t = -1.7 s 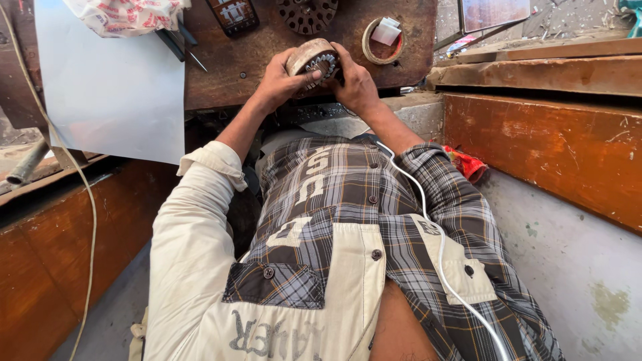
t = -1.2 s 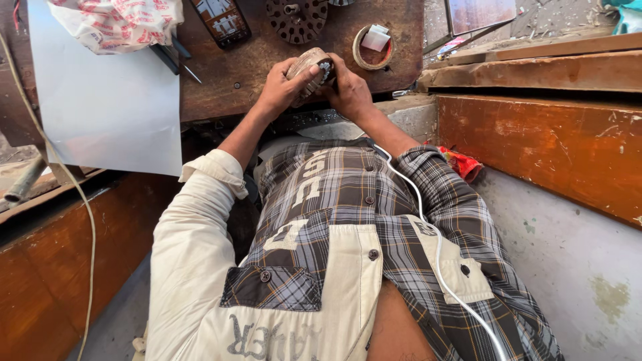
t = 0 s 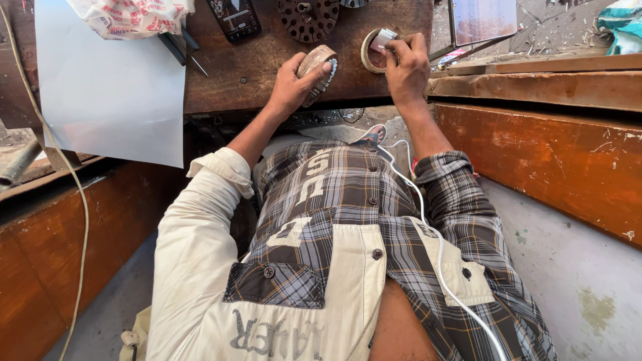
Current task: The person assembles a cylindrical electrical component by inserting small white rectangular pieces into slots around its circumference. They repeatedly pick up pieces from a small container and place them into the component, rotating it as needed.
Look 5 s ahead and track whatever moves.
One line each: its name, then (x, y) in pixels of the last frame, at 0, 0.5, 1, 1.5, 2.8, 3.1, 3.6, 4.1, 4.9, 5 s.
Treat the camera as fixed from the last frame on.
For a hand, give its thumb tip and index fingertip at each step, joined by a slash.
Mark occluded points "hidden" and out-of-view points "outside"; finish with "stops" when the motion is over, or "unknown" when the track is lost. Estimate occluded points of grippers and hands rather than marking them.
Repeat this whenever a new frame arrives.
small white insulation piece: (382, 42) (338, 82) (334, 80) (330, 75) (325, 84) (323, 92) (326, 92) hidden hidden hidden
left hand: (327, 67)/(318, 71) (325, 69)/(313, 60) (325, 72)/(311, 63) (322, 67)/(310, 62) (311, 64)/(305, 60) (314, 65)/(308, 60) (315, 66)/(309, 60) (319, 69)/(310, 63) (312, 66)/(316, 67) (312, 66)/(317, 69)
right hand: (384, 49)/(390, 46) (337, 88)/(342, 79) (335, 87)/(339, 82) (333, 78)/(340, 80) (326, 87)/(332, 88) (322, 99)/(327, 94) (327, 100)/(329, 89) (328, 89)/(336, 77) (327, 96)/(341, 56) (326, 95)/(340, 56)

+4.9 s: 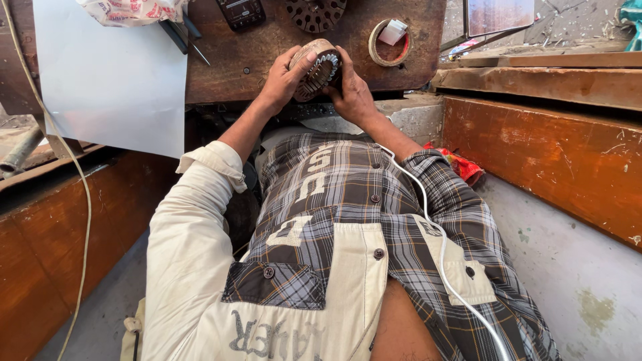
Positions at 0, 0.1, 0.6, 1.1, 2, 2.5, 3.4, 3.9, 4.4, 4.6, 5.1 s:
slotted metal stator ring: (316, 68) (315, 69) (316, 69) (315, 71) (325, 65) (326, 50) (267, 42) (281, 39) (297, 39) (302, 46) (300, 55)
small white insulation piece: hidden hidden hidden hidden hidden (379, 15) (317, 39) (305, 53) (311, 44) (316, 49) (313, 74)
left hand: (310, 56)/(315, 57) (311, 56)/(316, 59) (316, 61)/(317, 65) (314, 64)/(316, 64) (337, 68)/(324, 81) (340, 49)/(324, 66) (274, 24)/(268, 51) (287, 18)/(286, 41) (302, 27)/(300, 51) (308, 30)/(306, 52) (293, 9)/(308, 18)
right hand: (326, 88)/(341, 46) (325, 87)/(340, 46) (325, 87)/(344, 48) (329, 85)/(344, 47) (373, 35)/(378, 21) (382, 22)/(389, 2) (317, 45)/(322, 40) (307, 55)/(314, 48) (313, 47)/(319, 45) (316, 49)/(322, 46) (314, 75)/(317, 73)

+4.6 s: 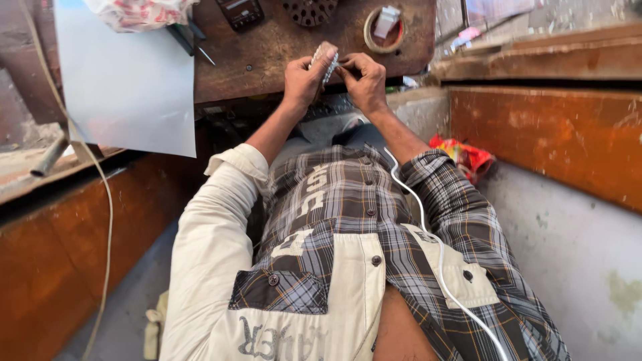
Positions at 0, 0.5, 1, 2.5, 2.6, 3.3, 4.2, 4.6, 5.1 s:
slotted metal stator ring: (324, 65) (323, 76) (321, 70) (330, 78) (334, 69) (329, 70) (326, 63) stops
small white insulation piece: (337, 66) (336, 91) (335, 84) hidden hidden hidden hidden hidden hidden
small white insulation piece: hidden hidden hidden hidden hidden (398, 29) (342, 76) (342, 80) (341, 85)
left hand: (329, 50)/(328, 70) (315, 35)/(329, 40) (310, 44)/(324, 56) (332, 48)/(338, 63) (336, 47)/(336, 63) (329, 48)/(333, 58) (337, 59)/(330, 54) stops
right hand: (338, 66)/(343, 63) (337, 92)/(339, 90) (339, 85)/(345, 85) (377, 53)/(391, 39) (397, 37)/(405, 20) (398, 31)/(403, 25) (342, 79)/(348, 81) (341, 82)/(347, 84) (345, 91)/(346, 80)

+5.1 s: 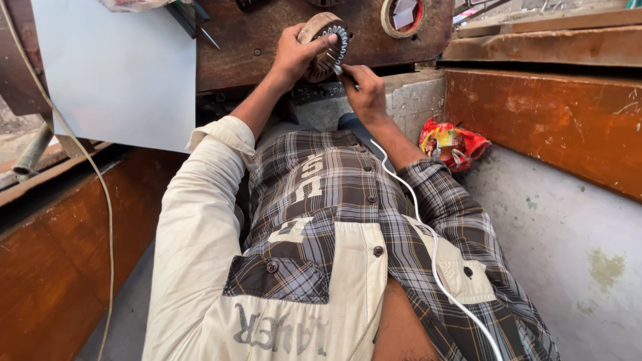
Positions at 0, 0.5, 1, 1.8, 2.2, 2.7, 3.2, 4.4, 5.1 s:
slotted metal stator ring: (324, 46) (329, 52) (325, 62) (319, 53) (318, 49) (317, 50) (316, 52) (320, 53) (325, 57)
small white insulation piece: hidden hidden hidden (389, 13) (333, 58) (328, 59) (337, 67) (334, 73) hidden
left hand: (333, 40)/(326, 36) (335, 52)/(332, 47) (333, 34)/(318, 58) (329, 43)/(320, 39) (327, 53)/(318, 32) (320, 56)/(317, 32) (322, 39)/(316, 34) (328, 48)/(320, 42) (334, 55)/(324, 50)
right hand: (342, 77)/(344, 66) (344, 60)/(362, 37) (395, 23)/(407, 11) (394, 15)/(400, 12) (333, 68)/(339, 62) (331, 67)/(336, 66) (339, 74)/(343, 72) (337, 84)/(337, 76) (333, 74)/(352, 54)

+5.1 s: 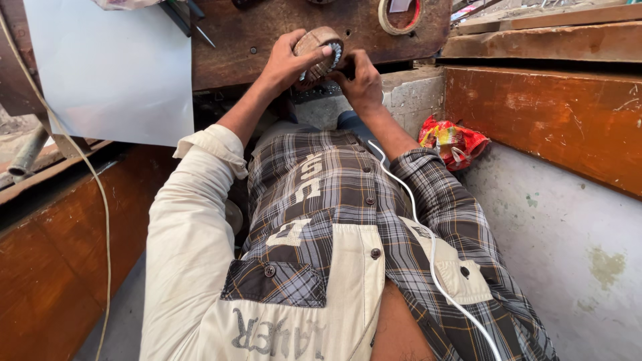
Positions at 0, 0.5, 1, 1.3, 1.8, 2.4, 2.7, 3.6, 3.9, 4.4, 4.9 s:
slotted metal stator ring: (319, 54) (320, 57) (319, 57) (315, 53) (294, 40) (295, 34) (314, 40) (298, 51) (300, 50) (283, 51) (299, 67)
small white insulation piece: hidden hidden hidden hidden hidden (364, 1) (378, 20) (313, 62) (313, 65) (312, 61) (323, 81)
left hand: (327, 52)/(317, 47) (332, 55)/(323, 53) (331, 55)/(321, 56) (327, 45)/(316, 46) (305, 40)/(287, 53) (309, 41)/(298, 38) (330, 44)/(314, 49) (305, 51)/(301, 33) (308, 54)/(301, 31) (275, 21)/(290, 34) (281, 36)/(301, 41)
right hand: (328, 72)/(346, 51) (326, 79)/(344, 36) (323, 75)/(344, 37) (322, 73)/(341, 33) (366, 25)/(379, 10) (359, 14)/(371, 4) (381, 22)/(384, 10) (318, 75)/(319, 59) (315, 73)/(318, 65) (320, 75)/(320, 67) (327, 87)/(329, 83)

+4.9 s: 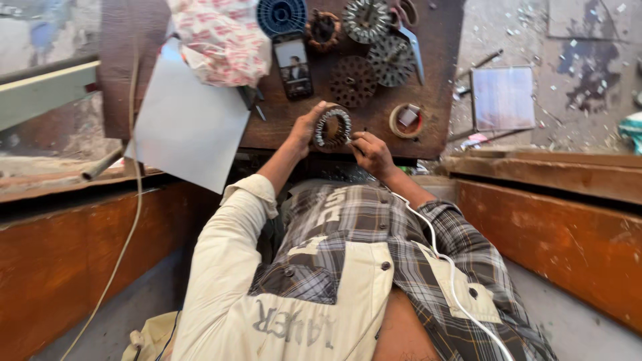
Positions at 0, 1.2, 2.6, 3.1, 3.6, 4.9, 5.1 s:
slotted metal stator ring: (332, 128) (336, 130) (346, 135) (343, 136) (352, 130) (362, 124) (359, 129)
left hand: (324, 104)/(337, 111) (333, 104)/(340, 115) (349, 115)/(351, 125) (347, 119)/(341, 123) (364, 123)/(351, 129) (378, 125)/(363, 130) (368, 129)/(350, 129)
right hand: (351, 146)/(353, 144) (350, 145)/(350, 134) (353, 141)/(360, 113) (392, 122)/(402, 110) (400, 119)/(406, 111) (419, 110)/(419, 101) (408, 118)/(408, 109)

